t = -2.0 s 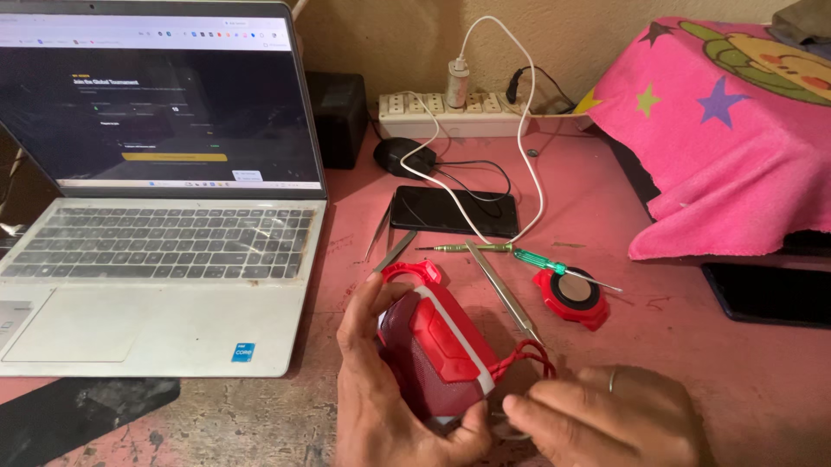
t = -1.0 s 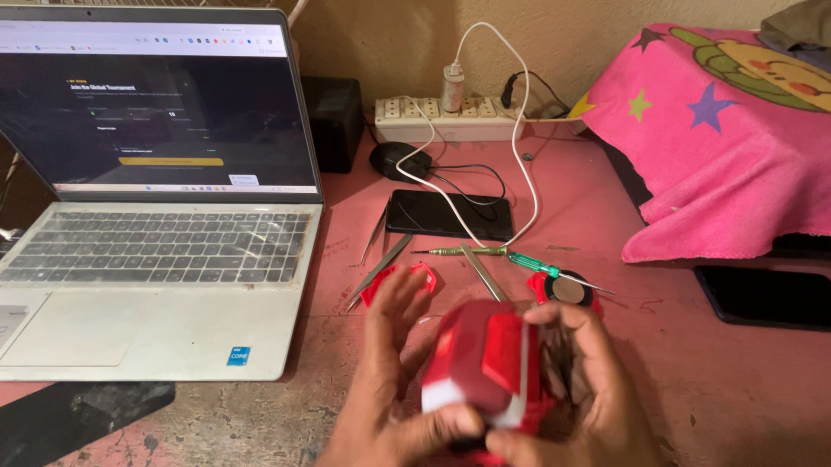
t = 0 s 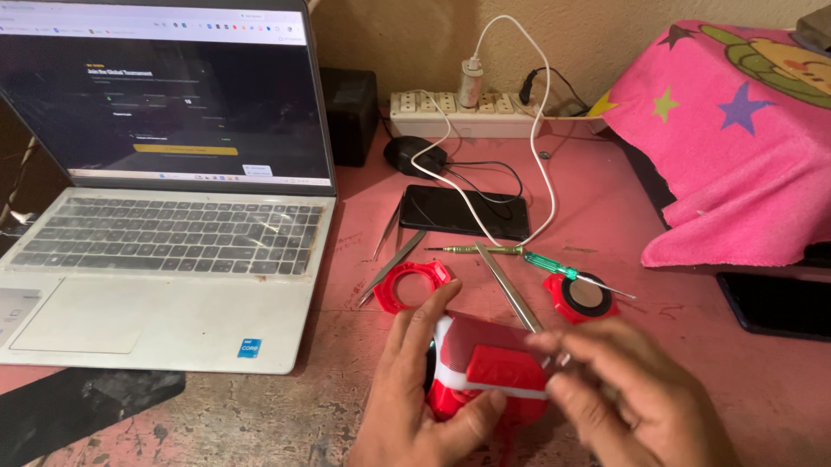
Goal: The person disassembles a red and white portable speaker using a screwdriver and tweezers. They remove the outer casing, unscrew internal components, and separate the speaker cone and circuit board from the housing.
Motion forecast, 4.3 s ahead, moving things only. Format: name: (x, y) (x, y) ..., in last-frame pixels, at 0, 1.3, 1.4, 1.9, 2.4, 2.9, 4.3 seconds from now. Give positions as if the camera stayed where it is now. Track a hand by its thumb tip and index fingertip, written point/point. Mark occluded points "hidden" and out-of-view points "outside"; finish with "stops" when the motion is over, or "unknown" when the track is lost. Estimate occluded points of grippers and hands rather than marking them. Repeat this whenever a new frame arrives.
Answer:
red and white speaker body: (487, 374) (483, 367) (484, 367) (488, 373) (495, 368) (485, 363) (491, 357)
curved metal tweezers: (578, 374) (532, 401) (533, 395) (541, 393) (536, 404) (529, 402) (555, 383)
left hand: (491, 402)/(448, 284) (500, 386)/(438, 297) (505, 385)/(438, 295) (528, 464)/(446, 304) (516, 415)/(441, 301) (512, 401)/(430, 296) (525, 419)/(439, 290)
right hand: (564, 387)/(546, 337) (509, 405)/(509, 390) (511, 404)/(511, 385) (533, 413)/(525, 403) (524, 424)/(523, 403) (509, 414)/(510, 391) (538, 396)/(530, 378)

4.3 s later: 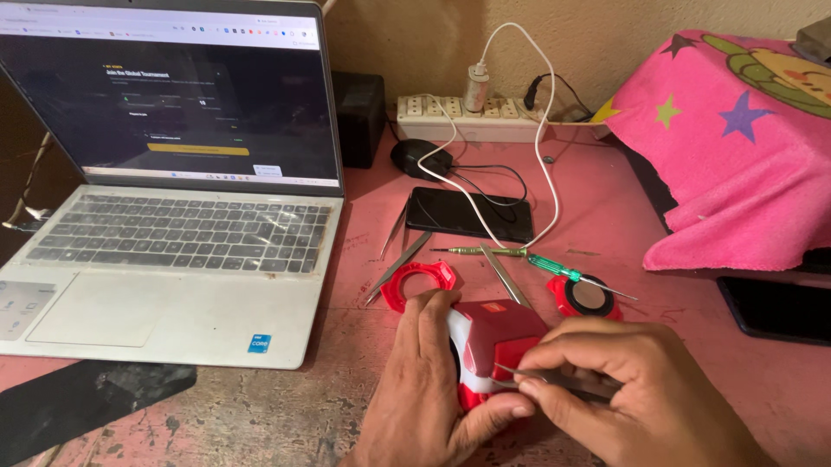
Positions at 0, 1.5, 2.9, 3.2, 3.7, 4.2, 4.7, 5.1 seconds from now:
red and white speaker body: (497, 353) (506, 335) (486, 333) (493, 332) (499, 331) (506, 331) (499, 330) (495, 317)
dark red grille cover: (499, 322) (509, 310) (491, 309) (499, 309) (502, 308) (502, 304) (502, 312) (489, 292)
curved metal tweezers: (558, 380) (559, 370) (509, 355) (542, 360) (549, 363) (547, 386) (552, 370) (594, 310)
left hand: (530, 413)/(446, 288) (525, 379)/(466, 281) (521, 393)/(458, 286) (518, 388)/(457, 286) (516, 387)/(455, 284) (526, 390)/(453, 284) (523, 395)/(462, 279) (489, 345)/(469, 273)
right hand: (542, 392)/(534, 374) (533, 383)/(527, 366) (527, 374)/(539, 383) (511, 374)/(511, 356) (518, 375)/(512, 357) (510, 370)/(514, 353) (533, 393)/(532, 370) (582, 349)/(576, 294)

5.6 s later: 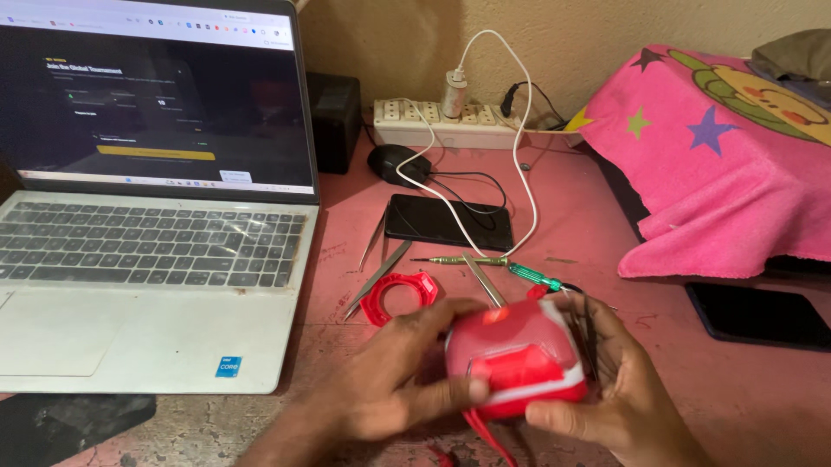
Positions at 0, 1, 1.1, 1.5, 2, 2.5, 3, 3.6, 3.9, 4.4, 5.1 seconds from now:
red and white speaker body: (514, 359) (528, 387) (529, 386) (525, 385) (523, 392) (542, 350) (550, 355) (535, 383) (534, 395) (528, 381) (523, 377)
dark red grille cover: (505, 332) (504, 362) (507, 360) (497, 373) (490, 373) (503, 345) (504, 372) (482, 411) (474, 415) (475, 389) (472, 401)
curved metal tweezers: (584, 344) (584, 356) (584, 356) (588, 351) (583, 352) (598, 308) (597, 300) hidden hidden hidden (571, 367)
left hand: (483, 393)/(483, 319) (481, 404)/(500, 317) (488, 402)/(489, 329) (493, 421)/(511, 308) (484, 411)/(500, 318) (496, 372)/(489, 288) (519, 408)/(493, 288) (491, 366)/(488, 272) (480, 383)/(508, 321) (485, 454)/(485, 304) (476, 427)/(483, 303)
right hand: (537, 413)/(545, 303) (545, 443)/(532, 316) (540, 443)/(522, 314) (541, 441)/(537, 314) (535, 451)/(523, 317) (502, 419)/(546, 302) (516, 407)/(558, 301) (495, 435)/(563, 319) (499, 430)/(555, 329) (555, 445)/(576, 360) (527, 437)/(539, 308)

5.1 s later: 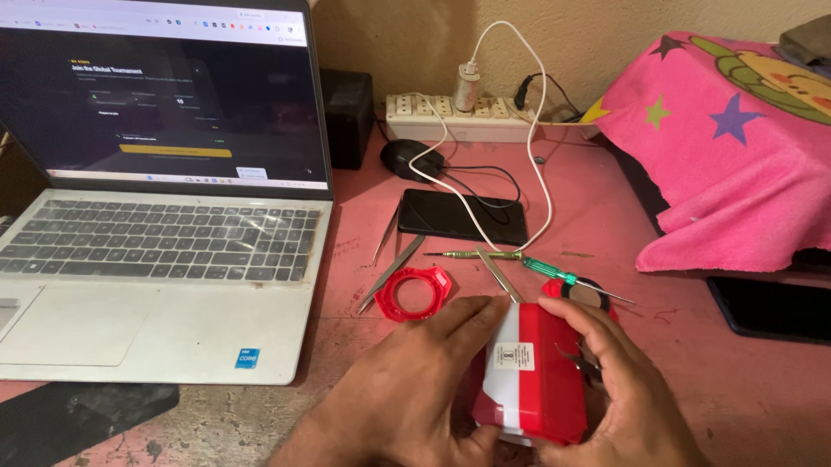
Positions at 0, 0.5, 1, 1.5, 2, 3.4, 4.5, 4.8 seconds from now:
red and white speaker body: (532, 372) (540, 366) (540, 361) (476, 320) (485, 317) (495, 319) (527, 392) (536, 386)
dark red grille cover: (482, 396) (487, 383) (492, 371) (453, 339) (463, 334) (471, 337) (476, 382) (421, 281)
curved metal tweezers: (582, 363) (587, 362) (605, 355) (572, 373) (546, 384) (547, 373) (578, 345) (593, 347)
left hand: (485, 421)/(492, 298) (485, 413)/(490, 299) (495, 418)/(491, 289) (506, 374)/(439, 257) (501, 365)/(440, 268) (525, 387)/(445, 258) outside/(507, 307) (462, 335)/(402, 221)
right hand: (538, 433)/(549, 303) (530, 422)/(557, 298) (536, 427)/(562, 295) (559, 391)/(549, 337) (528, 391)/(522, 368) (530, 382)/(536, 353) outside/(541, 309) (552, 461)/(544, 317)

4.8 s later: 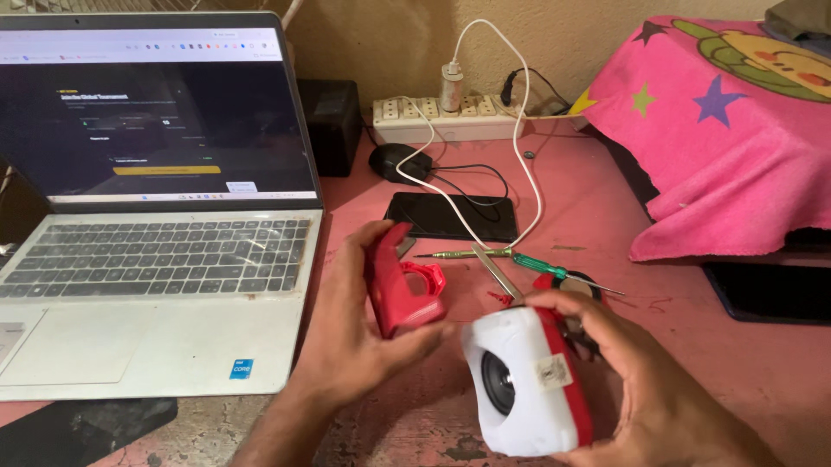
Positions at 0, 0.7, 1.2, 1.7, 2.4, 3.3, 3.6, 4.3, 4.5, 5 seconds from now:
red and white speaker body: (526, 380) (508, 345) (525, 344) (522, 341) (505, 350) (398, 281) (335, 275) (312, 269) stops
dark red grille cover: (397, 283) (408, 285) (416, 287) stops
curved metal tweezers: (580, 337) (581, 322) (599, 316) (603, 298) (611, 350) (683, 256) (625, 273) (572, 298) (588, 310) (646, 297)
black disc with teal center: hidden (521, 297) (540, 319) (551, 312) (523, 341) (611, 261) (587, 290) hidden hidden hidden
left hand: (447, 333)/(383, 224) (507, 425)/(487, 286) (517, 408)/(493, 312) (495, 432)/(477, 297) (503, 400)/(483, 283) (447, 324)/(401, 239) (354, 301)/(331, 236) (319, 286)/(310, 232) (315, 284)/(309, 231) (312, 280)/(306, 231)
right hand: (544, 454)/(531, 310) (526, 405)/(552, 280) (527, 399)/(545, 279) (542, 382)/(554, 276) (552, 351)/(544, 299) (630, 248)/(626, 241) (591, 276)/(586, 266) (546, 315)/(553, 269) (556, 326)/(566, 293) (604, 299)/(630, 284)

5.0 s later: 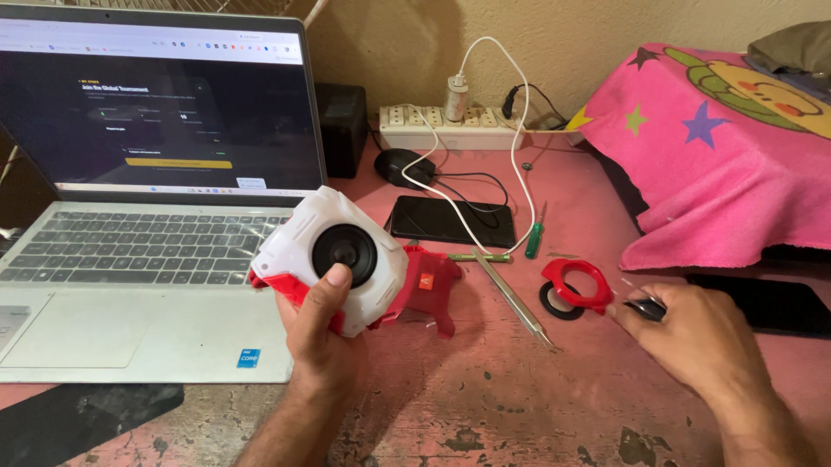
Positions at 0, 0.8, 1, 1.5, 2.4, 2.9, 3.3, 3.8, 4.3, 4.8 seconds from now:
dark red grille cover: (426, 287) (426, 287) (426, 287) (426, 287) (644, 330) (662, 332) stops
curved metal tweezers: (643, 306) (582, 296) (624, 265) (573, 260) (691, 319) (418, 281) (702, 260) (712, 291) (644, 270) (660, 230)
red plastic ring: (413, 248) (413, 248) (413, 248) (413, 248) (413, 248) (415, 268) (647, 263) (660, 313) (623, 295) (643, 227)
red plastic ring: (576, 284) (599, 248) stops
black disc with teal center: hidden (582, 287) (594, 279) (583, 285) (563, 297) stops
left hand: (336, 273)/(327, 227) (346, 277)/(330, 228) (345, 276)/(328, 227) (348, 276)/(334, 230) (341, 275)/(327, 229) (349, 276)/(327, 221) (352, 276)/(332, 221) (355, 277)/(336, 229) stops
right hand: (604, 306)/(628, 294) (571, 291)/(568, 265) (599, 280)/(592, 274) (544, 272)/(541, 247) (655, 369)/(646, 297) (422, 293)/(420, 269) (681, 238)/(653, 256) (683, 295)/(688, 299) (603, 295)/(636, 265) (628, 262)/(651, 247)

